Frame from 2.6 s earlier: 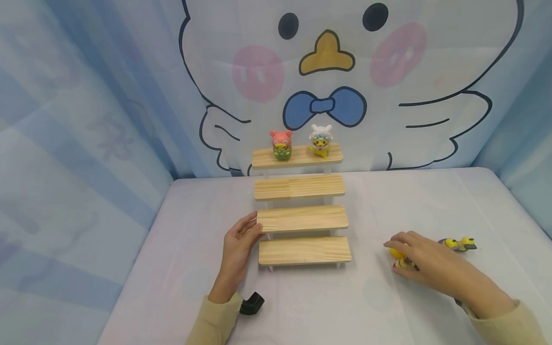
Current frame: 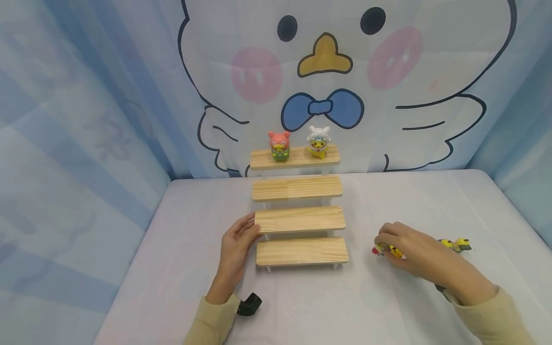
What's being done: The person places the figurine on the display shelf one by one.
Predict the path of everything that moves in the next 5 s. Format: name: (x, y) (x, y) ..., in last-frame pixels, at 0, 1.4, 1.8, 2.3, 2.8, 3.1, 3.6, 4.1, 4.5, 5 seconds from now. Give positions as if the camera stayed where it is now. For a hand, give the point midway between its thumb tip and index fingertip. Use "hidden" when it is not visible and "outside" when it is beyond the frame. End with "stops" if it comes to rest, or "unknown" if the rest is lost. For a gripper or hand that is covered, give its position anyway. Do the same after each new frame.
small yellow and gray figurine with red accent: (382, 248) (357, 231) (351, 226) (341, 220) (332, 214) (329, 210) (323, 205) (314, 200) (307, 196) (298, 190)
right hand: (380, 252) (358, 233) (351, 229) (341, 223) (333, 216) (329, 214) (323, 207) (315, 202) (307, 198) (298, 192)

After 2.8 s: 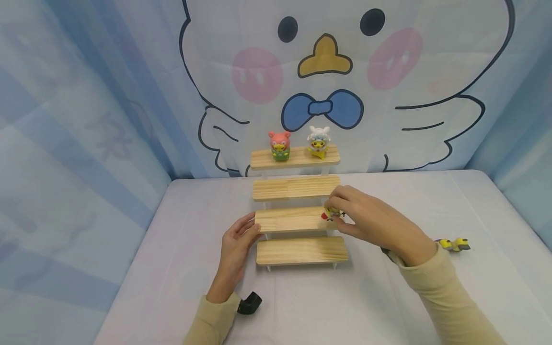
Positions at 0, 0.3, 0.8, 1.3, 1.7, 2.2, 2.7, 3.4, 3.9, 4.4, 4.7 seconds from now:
small yellow and gray figurine with red accent: (332, 214) (329, 210) (323, 205) (314, 200) (307, 195) (298, 189) (291, 186) (286, 184) stops
right hand: (333, 216) (329, 213) (322, 207) (315, 202) (307, 198) (298, 191) (290, 188) (285, 185) (284, 182) stops

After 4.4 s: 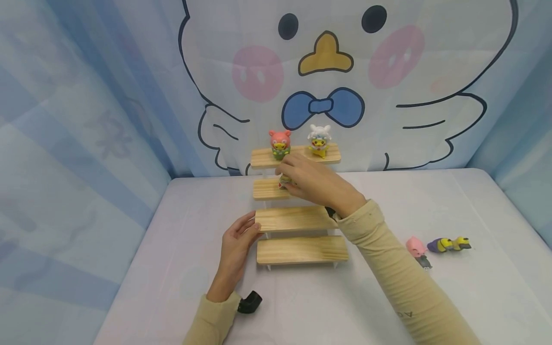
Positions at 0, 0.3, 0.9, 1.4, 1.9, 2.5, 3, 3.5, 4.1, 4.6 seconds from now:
right hand: (283, 180) (283, 178) (290, 180) (304, 187) (317, 197) (331, 207) (347, 213) (362, 223) (378, 232) (391, 239)

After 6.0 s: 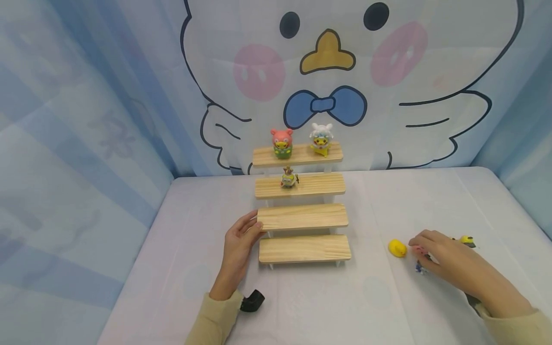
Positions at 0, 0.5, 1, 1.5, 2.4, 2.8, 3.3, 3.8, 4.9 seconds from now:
dark hooded figurine with white face: (421, 266) (421, 266) (424, 262) (423, 257) (408, 245) (398, 236) (386, 227) (373, 217) (348, 197)
right hand: (411, 254) (413, 261) (414, 267) (413, 261) (398, 249) (388, 240) (376, 232) (364, 221) (341, 200)

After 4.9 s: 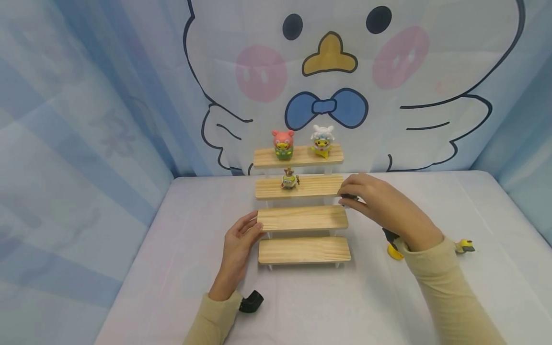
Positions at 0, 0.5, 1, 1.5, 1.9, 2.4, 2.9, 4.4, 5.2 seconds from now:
dark hooded figurine with white face: (348, 199) (338, 188) (332, 182) (329, 180) stops
right hand: (341, 202) (331, 191) (326, 183) (322, 180) (321, 179) (320, 178) (324, 176) (361, 200) (375, 225)

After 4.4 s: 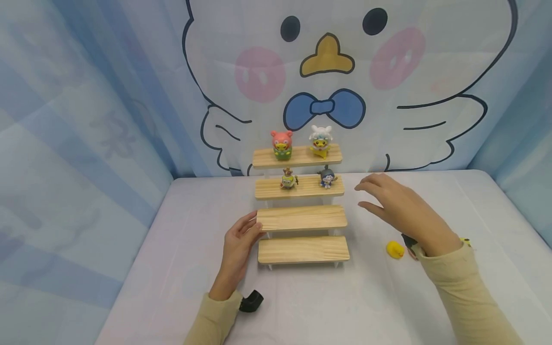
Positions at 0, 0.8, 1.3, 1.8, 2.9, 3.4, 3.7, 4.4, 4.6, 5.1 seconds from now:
yellow toy duck: (395, 250) (395, 250) (395, 250) (395, 250) (394, 251) (393, 250) (388, 244) (371, 232) (366, 230) (355, 225)
right hand: (359, 200) (373, 224) (379, 238) (383, 249) (392, 254) (391, 253) (387, 248) (370, 237) (365, 236) (355, 231)

